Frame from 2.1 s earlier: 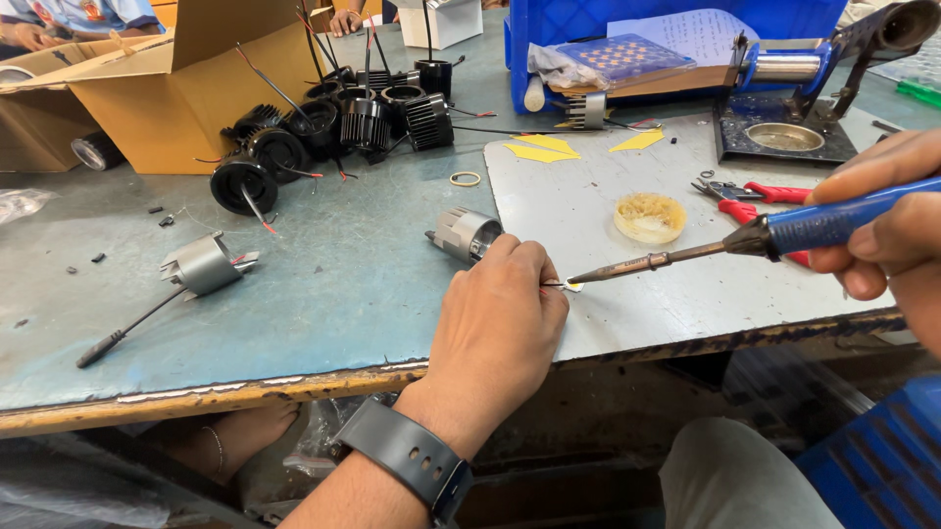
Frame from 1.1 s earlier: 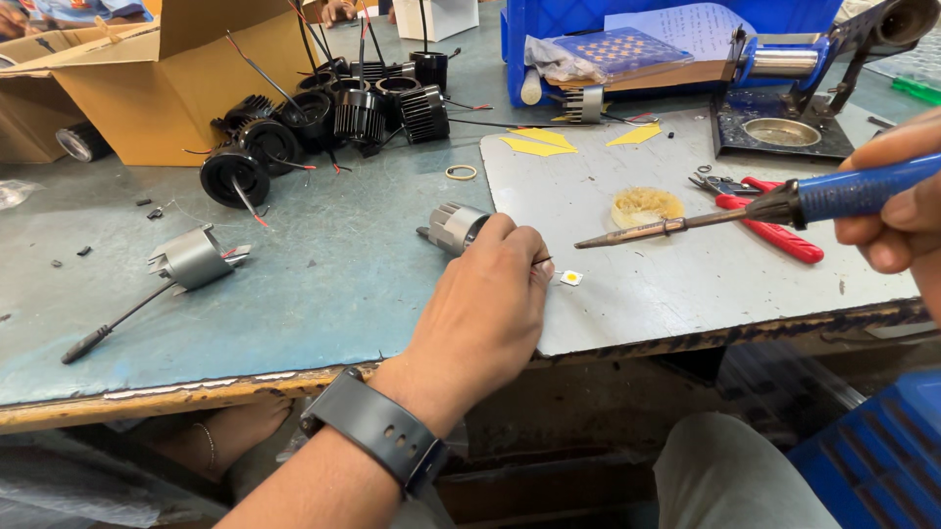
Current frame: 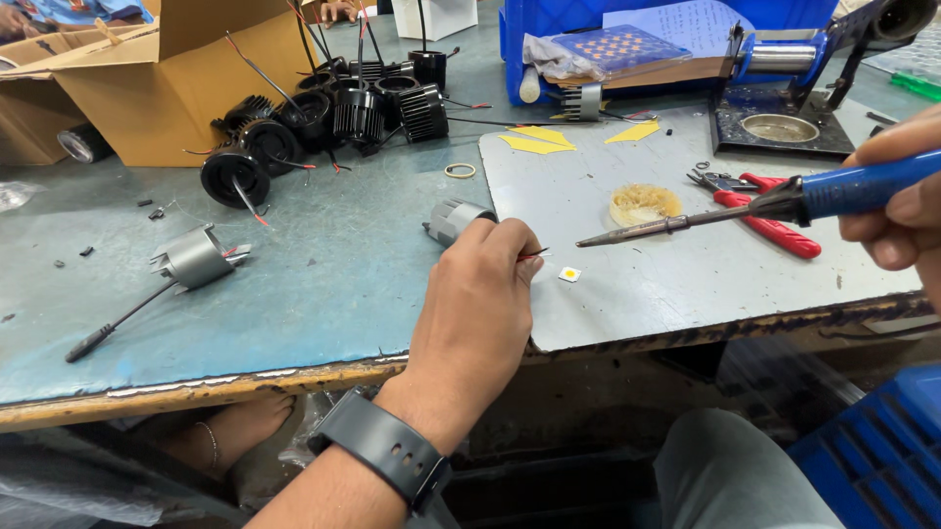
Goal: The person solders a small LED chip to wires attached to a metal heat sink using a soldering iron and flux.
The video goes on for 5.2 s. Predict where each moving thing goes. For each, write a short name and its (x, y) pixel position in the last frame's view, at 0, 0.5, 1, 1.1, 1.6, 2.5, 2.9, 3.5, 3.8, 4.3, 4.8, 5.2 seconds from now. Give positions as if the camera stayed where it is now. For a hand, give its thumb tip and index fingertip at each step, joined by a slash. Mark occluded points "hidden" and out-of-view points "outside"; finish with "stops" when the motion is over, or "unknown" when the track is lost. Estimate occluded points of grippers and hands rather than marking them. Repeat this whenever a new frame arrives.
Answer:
blue soldering iron: (819, 195) (817, 204) (800, 217) (800, 216) (788, 225) (778, 232) (773, 234) (779, 226) (770, 230) (824, 104) (607, 178) (590, 180)
left hand: (534, 258)/(527, 258) (534, 271)/(521, 272) (536, 275)/(524, 277) (537, 276)/(524, 279) (539, 278)/(525, 282) (537, 280)/(522, 281) (538, 283)/(523, 284) (538, 275)/(524, 282) (535, 277)/(524, 282) (529, 258)/(525, 260) (535, 265)/(522, 268) (522, 281)/(519, 283)
right hand: (876, 206)/(854, 182) (864, 223)/(839, 198) (886, 234)/(850, 204) (883, 231)/(848, 200) (848, 229)/(817, 211) (864, 242)/(822, 219) (851, 241)/(808, 216) (846, 227)/(810, 219) (844, 232)/(808, 207) (869, 121)/(873, 84) (581, 265)/(582, 170) (570, 277)/(562, 178)

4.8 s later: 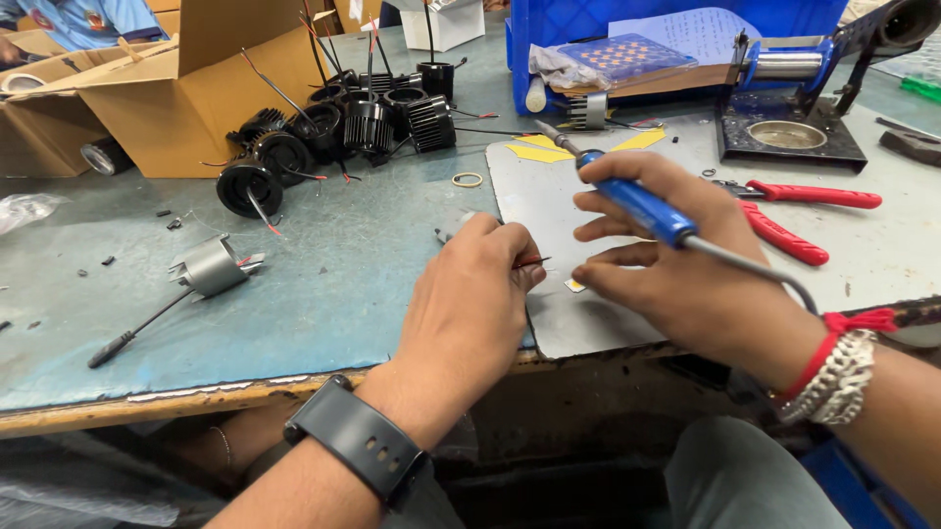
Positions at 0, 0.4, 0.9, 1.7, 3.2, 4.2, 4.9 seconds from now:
blue soldering iron: (610, 181) (593, 183) (589, 190) (587, 186) (779, 223) (772, 230) (773, 143)
left hand: (539, 268)/(525, 270) (525, 283)/(523, 285) (502, 310)/(513, 286) (540, 283)/(521, 285) (539, 285)/(528, 289) (540, 291)/(531, 290) (539, 293)/(532, 287)
right hand: (584, 268)/(586, 173) (573, 280)/(565, 181) (573, 284)/(563, 187) (568, 283)/(568, 186) (873, 244)/(857, 201) (809, 233)/(795, 215) (823, 171)/(836, 118)

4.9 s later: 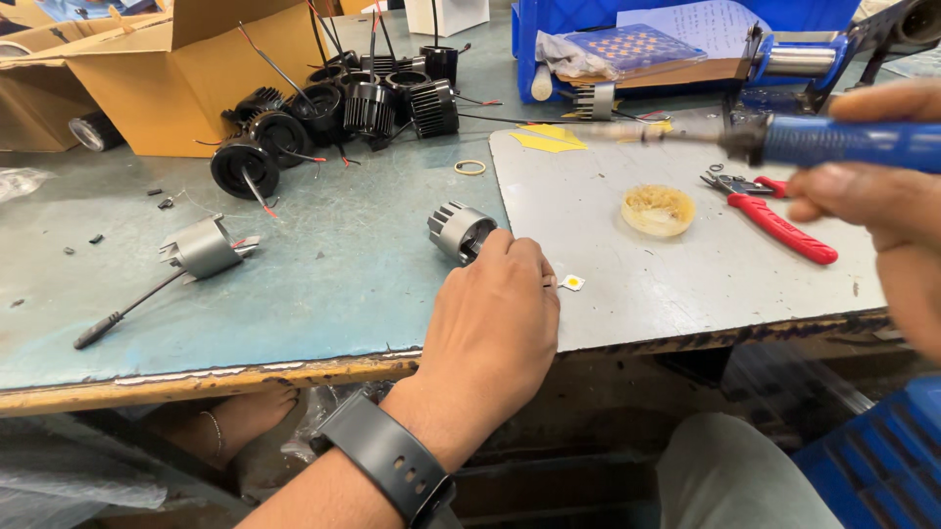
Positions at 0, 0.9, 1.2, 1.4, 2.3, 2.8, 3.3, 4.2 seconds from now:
blue soldering iron: (784, 141) (597, 190) (599, 190) (600, 191) (602, 188) (605, 188) (608, 185) (647, 156)
left hand: (544, 288)/(537, 281) (532, 282)/(534, 273) (531, 280)/(535, 275) (539, 278)/(543, 273) (553, 275)/(541, 281) (563, 285)/(538, 292) stops
right hand: (834, 171)/(849, 117) (581, 278)/(572, 186) (581, 281)/(577, 183) (581, 281)/(577, 183) (579, 279)/(580, 178) (581, 279)/(581, 177) (581, 278)/(584, 174) (640, 202)/(651, 128)

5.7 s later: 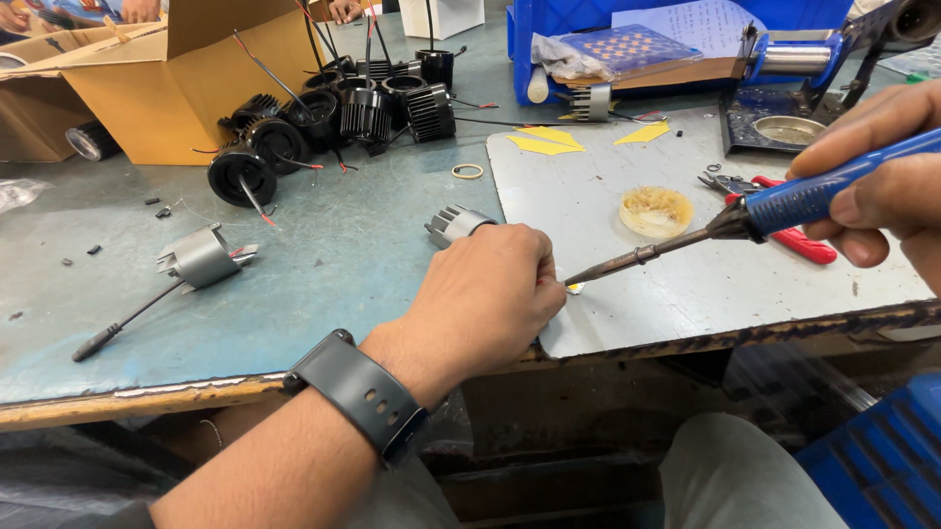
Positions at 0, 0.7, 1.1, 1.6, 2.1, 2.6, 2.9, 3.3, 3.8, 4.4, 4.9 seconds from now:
blue soldering iron: (765, 213) (764, 212) (764, 204) (763, 211) (759, 216) (783, 192) (768, 101) (612, 172) (603, 179) (598, 185) (575, 190)
small white and yellow LED chip: (575, 287) (575, 287) (575, 287) (575, 287) (575, 287) (575, 287) (580, 287) (582, 256) (583, 265) hidden hidden
left hand: (542, 285)/(534, 293) (541, 284)/(537, 290) (545, 285)/(539, 289) (544, 288)/(541, 290) (548, 289)/(542, 288) (548, 293)/(543, 290) (547, 281)/(542, 284) (552, 255)/(547, 254) (559, 258)/(543, 270) (538, 261)/(547, 259) (533, 262)/(544, 258)
right hand: (855, 209)/(822, 172) (854, 209)/(825, 183) (857, 199)/(819, 171) (856, 200)/(821, 175) (847, 200)/(824, 168) (829, 172)/(804, 158) (847, 124)/(838, 80) (592, 255)/(602, 165) (578, 275)/(590, 178) (579, 273)/(581, 186) (570, 271)/(559, 189)

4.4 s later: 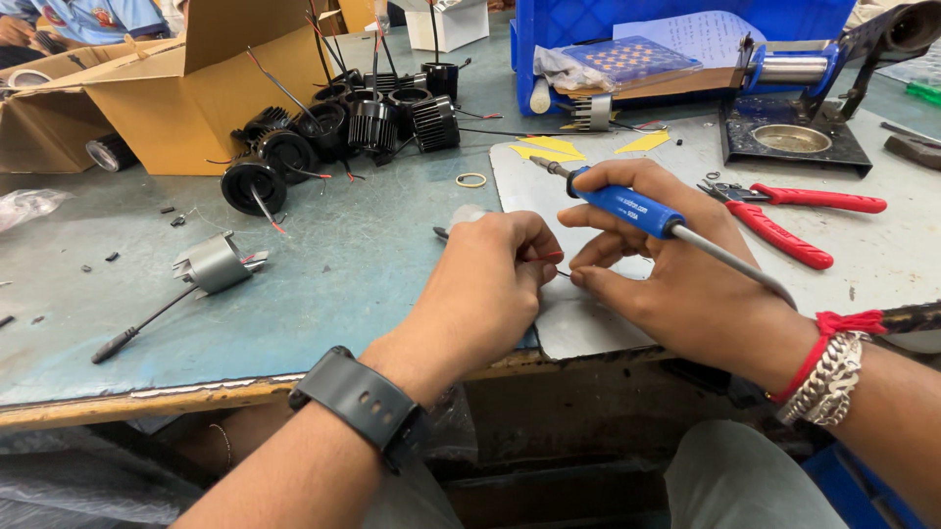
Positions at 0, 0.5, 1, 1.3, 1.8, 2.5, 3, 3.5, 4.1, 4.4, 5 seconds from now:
blue soldering iron: (597, 191) (575, 195) (571, 181) (574, 177) (565, 173) (560, 168) (580, 169) (579, 174) stops
small white and yellow LED chip: hidden hidden (586, 290) (583, 295) (585, 288) (568, 286) (562, 280) hidden hidden hidden hidden
left hand: (540, 265)/(549, 263) (535, 265)/(546, 261) (541, 270)/(542, 263) (543, 267)/(544, 261) (547, 256)/(548, 253) (543, 255)/(552, 253) (543, 276)/(537, 281) (546, 278)/(519, 255) (556, 275)/(528, 260) (552, 273)/(523, 253) (565, 279)/(521, 246)
right hand: (579, 276)/(581, 191) (571, 274)/(560, 195) (581, 278)/(557, 179) (587, 286)/(555, 177) (583, 281)/(548, 178) (581, 276)/(544, 172) (567, 273)/(560, 167) (565, 273)/(562, 167) (567, 272)/(568, 166) stops

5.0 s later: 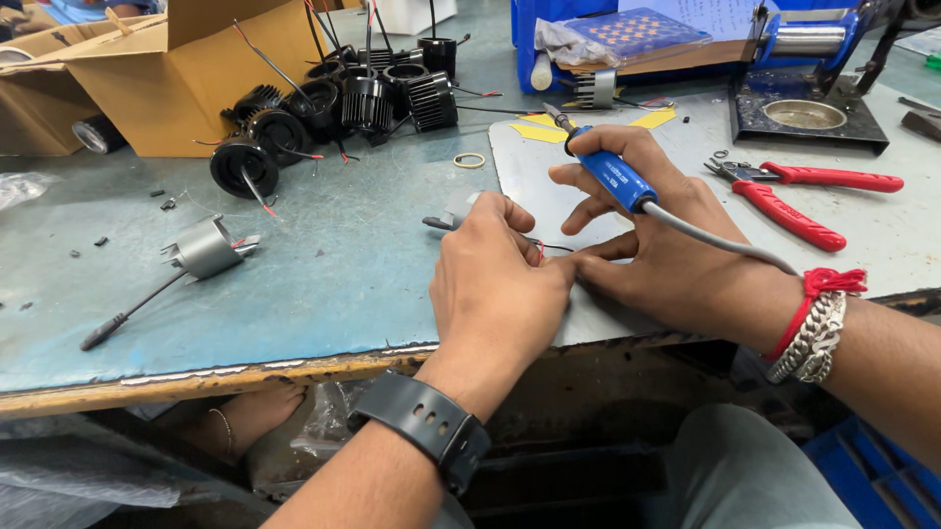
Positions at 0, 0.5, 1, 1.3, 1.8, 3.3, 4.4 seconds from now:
blue soldering iron: (591, 156) (592, 155) (594, 155) (594, 156) (604, 148) (719, 82) (705, 67)
right hand: (572, 261)/(572, 149) (572, 261)/(574, 149) (573, 261)/(577, 147) (579, 261)/(580, 149) (581, 249)/(594, 142) (754, 64)/(749, 49) (723, 65)/(728, 54)

